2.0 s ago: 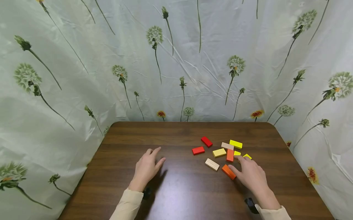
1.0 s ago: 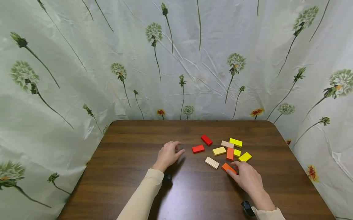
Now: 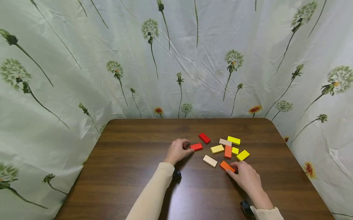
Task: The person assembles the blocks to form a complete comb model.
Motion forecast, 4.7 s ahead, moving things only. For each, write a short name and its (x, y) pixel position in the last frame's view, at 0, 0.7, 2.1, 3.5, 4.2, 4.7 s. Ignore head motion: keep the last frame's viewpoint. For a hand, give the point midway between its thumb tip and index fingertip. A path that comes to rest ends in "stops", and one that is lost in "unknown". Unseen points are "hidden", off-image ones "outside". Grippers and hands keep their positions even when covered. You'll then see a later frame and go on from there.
bright red rectangular block: (196, 147) (196, 147) (172, 134) stops
left hand: (191, 148) (194, 148) (171, 137) (167, 134) stops

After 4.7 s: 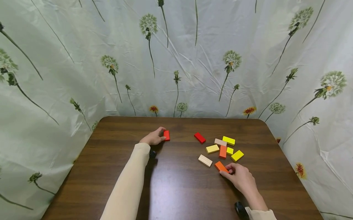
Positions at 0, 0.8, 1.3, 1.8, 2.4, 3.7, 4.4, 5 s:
orange rectangular block: (222, 167) (221, 167) (212, 163) (191, 160) (176, 153) (170, 145) stops
right hand: (222, 172) (224, 175) (215, 170) (192, 168) (177, 159) (168, 152) stops

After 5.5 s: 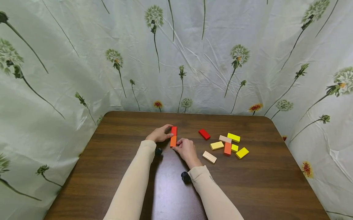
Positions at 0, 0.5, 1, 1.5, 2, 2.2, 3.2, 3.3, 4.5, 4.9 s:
dark red rectangular block: (204, 134) (204, 134) (204, 134) (204, 134) (205, 134) (205, 134) (197, 141) (195, 142) (178, 152) (177, 152)
right hand: (173, 147) (173, 147) (176, 147) (194, 139) (205, 137) (206, 137) (197, 146) (196, 147) (178, 160) (178, 154)

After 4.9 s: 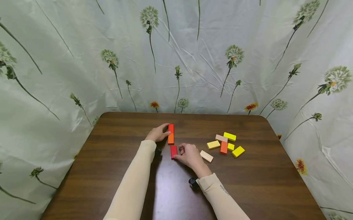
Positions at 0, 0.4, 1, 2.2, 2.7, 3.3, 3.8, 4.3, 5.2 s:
right hand: (174, 154) (172, 154) (170, 152) (168, 151) (168, 151) (168, 150) (168, 150) (167, 149) (203, 142)

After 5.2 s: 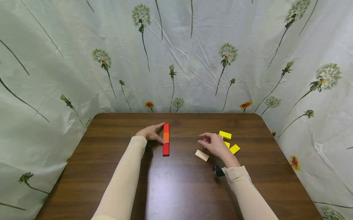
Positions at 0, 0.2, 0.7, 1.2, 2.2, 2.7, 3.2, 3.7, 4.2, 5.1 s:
right hand: (198, 141) (209, 140) (217, 143) (169, 157) (166, 154) (180, 149) (221, 141) (227, 148) (228, 148) (229, 146)

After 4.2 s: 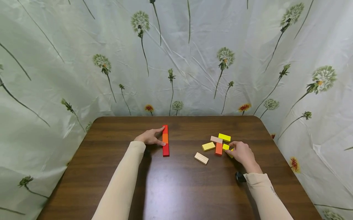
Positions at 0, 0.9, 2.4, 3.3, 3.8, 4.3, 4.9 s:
small yellow cube: (226, 147) (226, 144) (198, 148) (180, 155) (175, 157) (172, 158) (168, 158)
right hand: (227, 150) (228, 148) (200, 151) (181, 158) (176, 159) (173, 160) (169, 160)

